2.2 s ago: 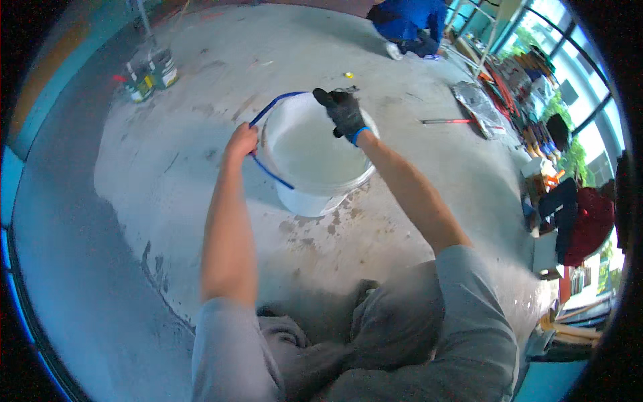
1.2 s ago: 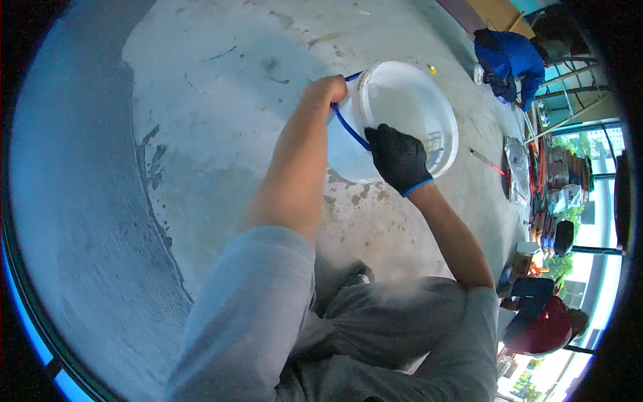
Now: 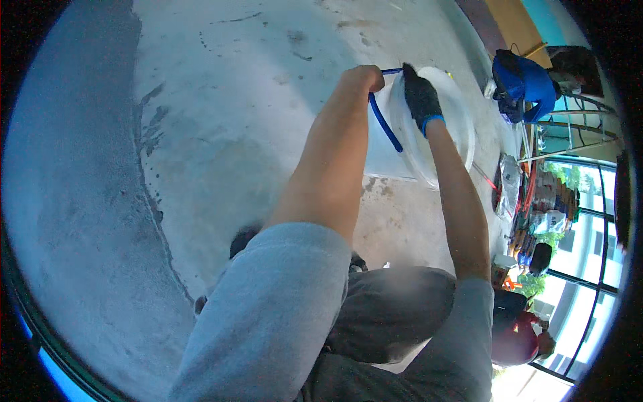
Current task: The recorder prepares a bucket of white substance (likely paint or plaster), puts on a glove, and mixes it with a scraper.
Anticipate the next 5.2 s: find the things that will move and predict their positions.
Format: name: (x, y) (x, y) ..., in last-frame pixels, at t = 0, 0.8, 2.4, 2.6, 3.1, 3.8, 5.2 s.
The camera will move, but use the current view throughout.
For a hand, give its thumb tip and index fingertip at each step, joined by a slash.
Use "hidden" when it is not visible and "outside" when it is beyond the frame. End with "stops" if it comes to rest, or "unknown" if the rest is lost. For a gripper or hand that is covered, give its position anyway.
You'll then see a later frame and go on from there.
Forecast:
white plastic bucket with blue handle: (414, 129) (403, 122) (405, 148) (400, 148) (404, 146) (408, 149) (396, 146)
left hand: (370, 85)/(366, 94) (355, 99)/(354, 107) (364, 101)/(366, 96) (354, 99)/(359, 95) (358, 101)/(362, 93) (360, 101)/(364, 99) (381, 135)/(377, 131)
right hand: (407, 76)/(404, 82) (404, 61)/(396, 73) (378, 139)/(378, 140) (395, 136)/(395, 140) (419, 142)/(430, 151) (420, 153)/(426, 163) (459, 87)/(437, 86)

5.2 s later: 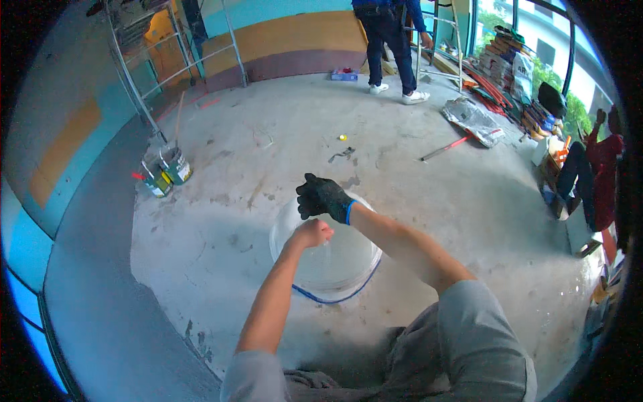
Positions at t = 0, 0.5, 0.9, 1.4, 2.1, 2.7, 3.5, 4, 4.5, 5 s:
white plastic bucket with blue handle: (325, 251) (325, 251) (325, 251) (325, 251) (325, 251) (325, 251) (325, 251) (325, 251) (329, 242) (333, 238)
left hand: (328, 244)/(326, 244) (345, 192)/(338, 183) (328, 177)/(327, 177) (327, 165)/(327, 167) (319, 159)/(316, 146) (311, 143)/(307, 136) (347, 168)/(352, 153) (305, 176)/(300, 174) (284, 200)/(286, 198) (295, 197)/(302, 203)
right hand: (307, 176)/(300, 192) (340, 138)/(352, 133) (325, 160)/(350, 139) (314, 159)/(322, 125) (309, 134)/(338, 98) (305, 115)/(327, 88) (323, 136)/(345, 112) (340, 206)/(334, 201) (326, 287)/(327, 284) (322, 282)/(320, 278)

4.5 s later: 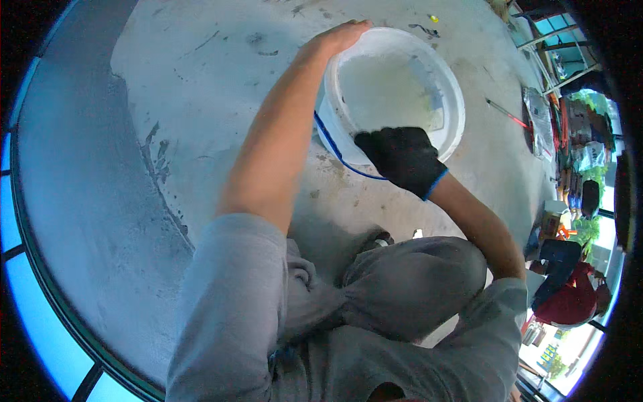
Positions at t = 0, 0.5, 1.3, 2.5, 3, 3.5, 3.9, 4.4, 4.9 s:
white plastic bucket with blue handle: (390, 100) (398, 100) (412, 103) (409, 102) (407, 103) (414, 106) (406, 103) (408, 103) (403, 106)
left hand: (365, 24)/(361, 25) (378, 30)/(377, 41) (391, 29)/(385, 27) (393, 27)/(379, 24) (388, 28)/(379, 25) (394, 31)/(379, 29) (378, 31)/(369, 30) (388, 35)/(377, 37) (385, 32)/(374, 27)
right hand: (371, 149)/(369, 145) (371, 141)/(368, 134) (364, 98)/(373, 105) (370, 105)/(372, 104) (364, 108)/(375, 106) (388, 87)/(388, 83) (390, 138)/(394, 137) (389, 123)/(381, 119) (371, 137)/(373, 133)

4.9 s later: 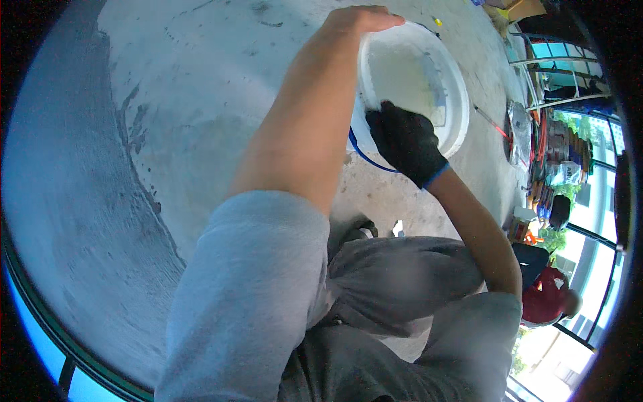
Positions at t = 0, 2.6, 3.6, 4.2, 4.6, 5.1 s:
white plastic bucket with blue handle: (407, 95) (361, 89) (394, 99) (379, 90) (381, 86) (393, 93)
left hand: (401, 20)/(385, 12) (412, 18)/(407, 33) (398, 19)/(397, 23) (375, 13)/(383, 17) (368, 8)/(379, 18) (387, 20)/(393, 22)
right hand: (377, 123)/(378, 119) (367, 27)/(377, 40) (395, 15)/(423, 22) (389, 11)/(418, 17) (288, 38)/(305, 22) (447, 115)/(446, 99)

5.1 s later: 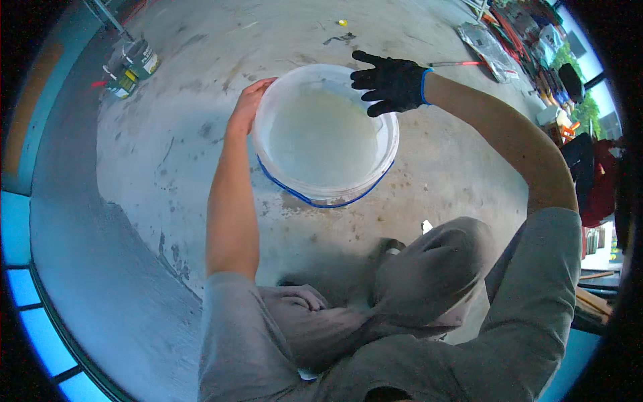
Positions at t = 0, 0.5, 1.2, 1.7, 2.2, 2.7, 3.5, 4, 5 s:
white plastic bucket with blue handle: (325, 134) (325, 135) (329, 131) (326, 134) (328, 133) (335, 133) (323, 135) (317, 139) (284, 138)
shiny metal scraper: (426, 227) (426, 227) (426, 227) (426, 227) (426, 227) (426, 227) (426, 227) (426, 227) (430, 241)
left hand: (272, 87)/(280, 82) (270, 85)/(280, 80) (283, 82)/(290, 77) (275, 85)/(284, 81) (276, 84)/(285, 78) (274, 85)/(283, 82) (266, 86)/(271, 85) (250, 85)/(247, 79) (232, 81)/(219, 79)
right hand: (372, 117)/(366, 102) (386, 122)/(370, 116) (369, 106)/(346, 95) (372, 129)/(363, 123) (331, 109)/(322, 105) (372, 174)/(371, 169) (342, 136)/(360, 132) (316, 71)/(325, 62) (434, 254)/(444, 240)

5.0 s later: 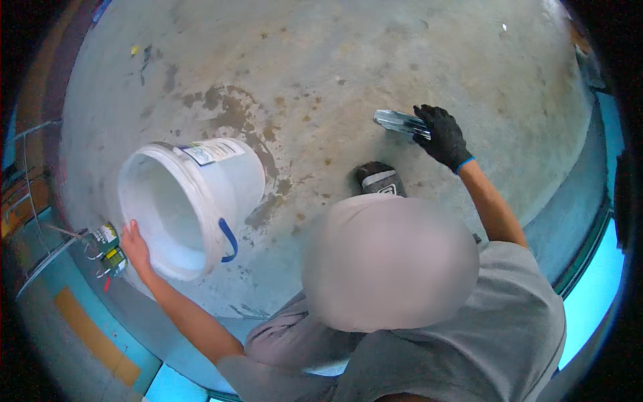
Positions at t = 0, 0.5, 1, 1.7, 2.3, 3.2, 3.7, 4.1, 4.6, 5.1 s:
white plastic bucket with blue handle: (191, 206) (191, 195) (172, 218) (171, 229) stops
shiny metal scraper: (404, 124) (317, 101) (236, 131) (160, 173) (140, 162) (162, 163) (172, 163) (164, 156) (153, 156) hidden
left hand: (132, 223)/(129, 225) (139, 210)/(134, 208) (128, 210)/(124, 205) (141, 184)/(141, 175) (119, 193)/(127, 188) (175, 184)/(178, 180) (148, 184)/(153, 179) (145, 187)/(143, 180) (141, 190)/(135, 181) (201, 199)/(202, 188)
right hand: (421, 133)/(418, 110) (342, 124)/(326, 84) (192, 180)/(185, 181) (173, 176)/(155, 167) (143, 201)/(139, 168) (214, 174)/(207, 170) (178, 192)/(161, 167) (167, 188)/(157, 160) (158, 189)/(146, 163) (193, 161)/(186, 152)

